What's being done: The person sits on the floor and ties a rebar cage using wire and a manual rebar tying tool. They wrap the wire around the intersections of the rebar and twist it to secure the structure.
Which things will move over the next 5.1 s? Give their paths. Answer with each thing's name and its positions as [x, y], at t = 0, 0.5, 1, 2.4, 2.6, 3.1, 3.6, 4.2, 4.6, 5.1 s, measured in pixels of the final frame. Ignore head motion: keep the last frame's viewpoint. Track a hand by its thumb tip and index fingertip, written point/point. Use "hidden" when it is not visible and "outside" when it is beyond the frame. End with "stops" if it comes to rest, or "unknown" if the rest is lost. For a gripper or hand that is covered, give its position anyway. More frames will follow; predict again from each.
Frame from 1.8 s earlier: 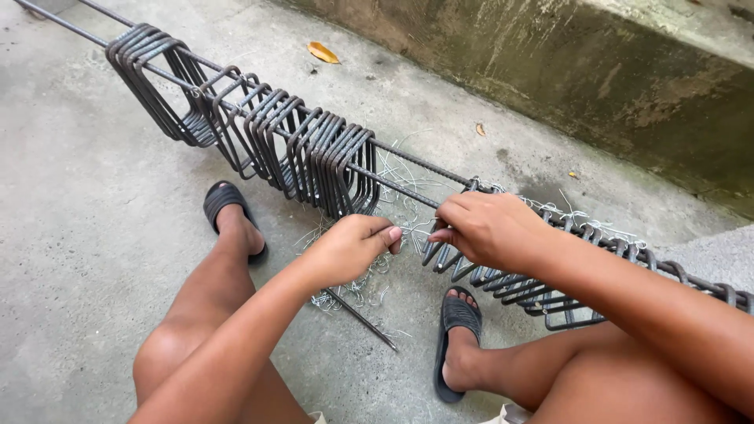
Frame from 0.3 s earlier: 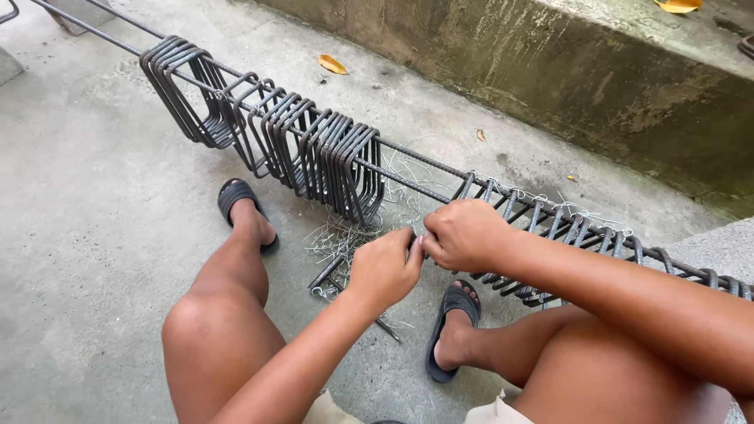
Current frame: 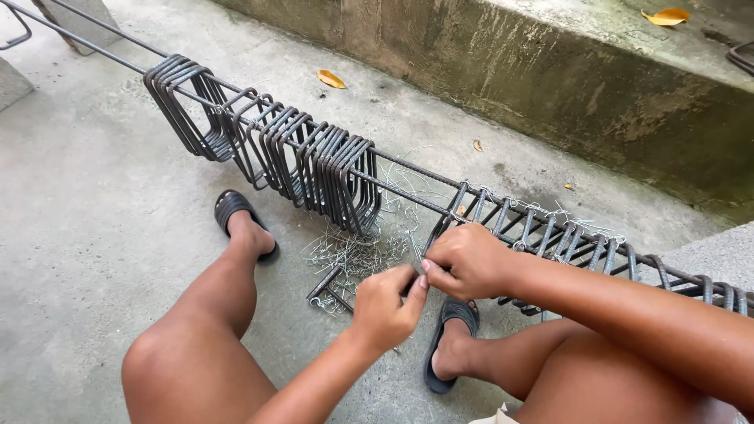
thin silver tie wire: [417, 256] [423, 248] [438, 279] [444, 285] [431, 265] [438, 253] [436, 252] [437, 250] [439, 276] [432, 282]
left hand: [426, 279]/[413, 296] [410, 275]/[401, 294] [424, 301]/[408, 316] [440, 292]/[443, 305] [429, 279]/[438, 280] [426, 262]/[446, 265] [434, 258]/[449, 280] [435, 270]/[438, 296] [425, 288]/[415, 304] [419, 288]/[423, 293]
right hand: [426, 265]/[446, 277] [451, 218]/[438, 226] [437, 286]/[454, 272] [459, 291]/[469, 289] [440, 258]/[445, 253] [446, 243]/[444, 254] [433, 207]/[437, 226] [438, 207]/[424, 213] [451, 277]/[450, 262] [443, 284]/[455, 273]

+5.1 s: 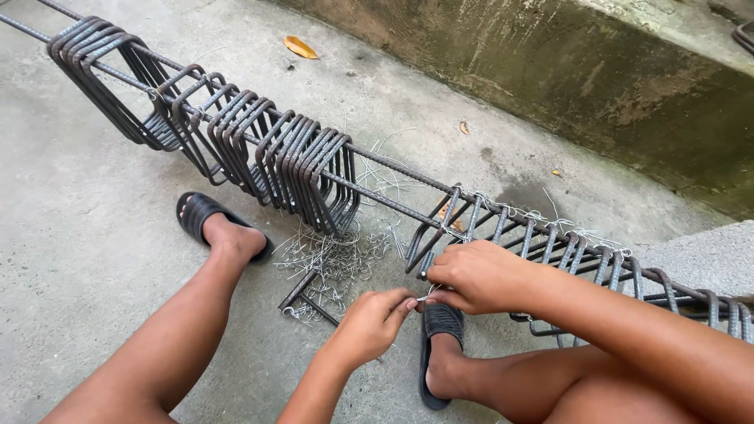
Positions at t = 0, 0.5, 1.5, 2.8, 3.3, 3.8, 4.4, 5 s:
thin silver tie wire: [424, 297] [419, 287] [432, 283] [421, 269] [428, 255] [418, 255] [407, 248] [398, 234]
left hand: [409, 306]/[414, 310] [410, 296]/[411, 303] [432, 295]/[441, 304] [403, 283]/[406, 297] [409, 276]/[417, 290] [410, 279]/[421, 279] [401, 275]/[413, 274] [389, 255]/[394, 275]
right hand: [437, 299]/[451, 286] [434, 289]/[444, 281] [435, 268]/[459, 273] [436, 260]/[462, 264] [441, 224]/[451, 257] [431, 226]/[422, 255] [412, 212]/[409, 239] [469, 177]/[455, 174]

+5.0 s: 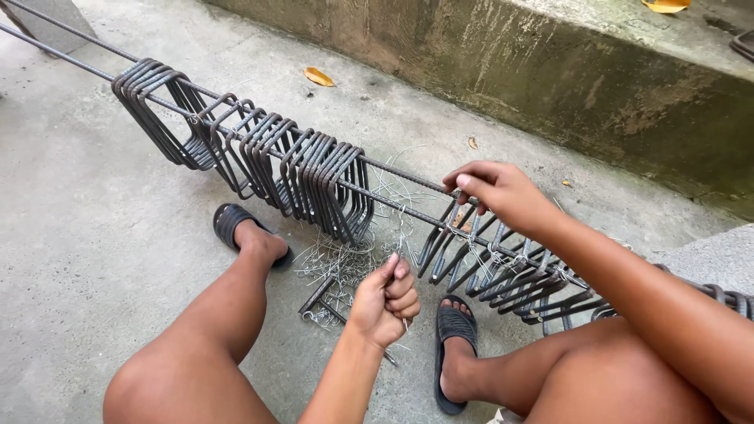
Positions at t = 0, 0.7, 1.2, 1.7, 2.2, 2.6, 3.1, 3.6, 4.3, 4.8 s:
thin silver tie wire: [401, 236] [418, 236] [337, 159] [356, 176] [372, 178] [383, 179] [398, 181] [426, 192] [436, 201] [437, 201]
rectangular rebar stirrup: [355, 197] [355, 197] [355, 197] [350, 189] [353, 186] [350, 199] [378, 211] [401, 219] [416, 220] [418, 219]
left hand: [392, 255]/[397, 273] [406, 246]/[401, 247] [319, 161]/[308, 171] [346, 179]/[334, 177] [333, 164]/[329, 158] [343, 167]/[344, 168] [382, 187]/[368, 187] [411, 200]/[396, 203] [423, 208]/[407, 216] [430, 206]/[415, 213]
right hand: [461, 180]/[449, 179] [432, 240]/[436, 235] [497, 170]/[500, 164] [456, 170]/[457, 169] [504, 202]/[508, 197] [510, 250]/[513, 247] [498, 257]/[501, 256] [504, 264]/[509, 263] [524, 274]/[526, 276] [524, 270]/[527, 271]

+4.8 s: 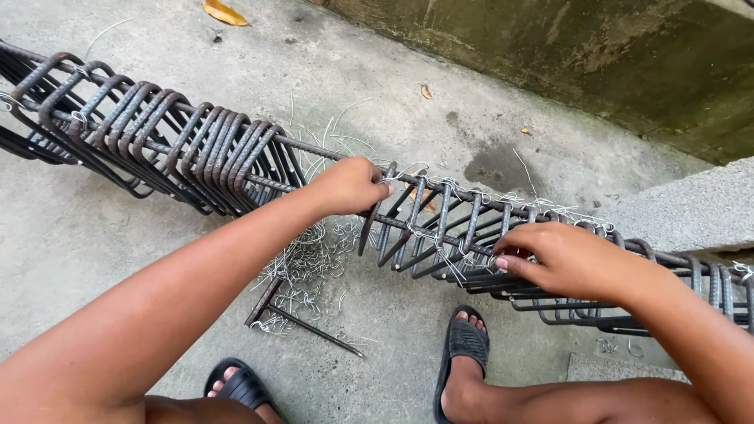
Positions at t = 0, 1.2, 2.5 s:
thin silver tie wire: [395, 181] [382, 221] [393, 226]
left hand: [388, 190]/[371, 199] [369, 234]/[359, 226] [393, 256]/[383, 251]
right hand: [505, 263]/[505, 258] [414, 170]/[402, 165] [421, 188]/[423, 175]

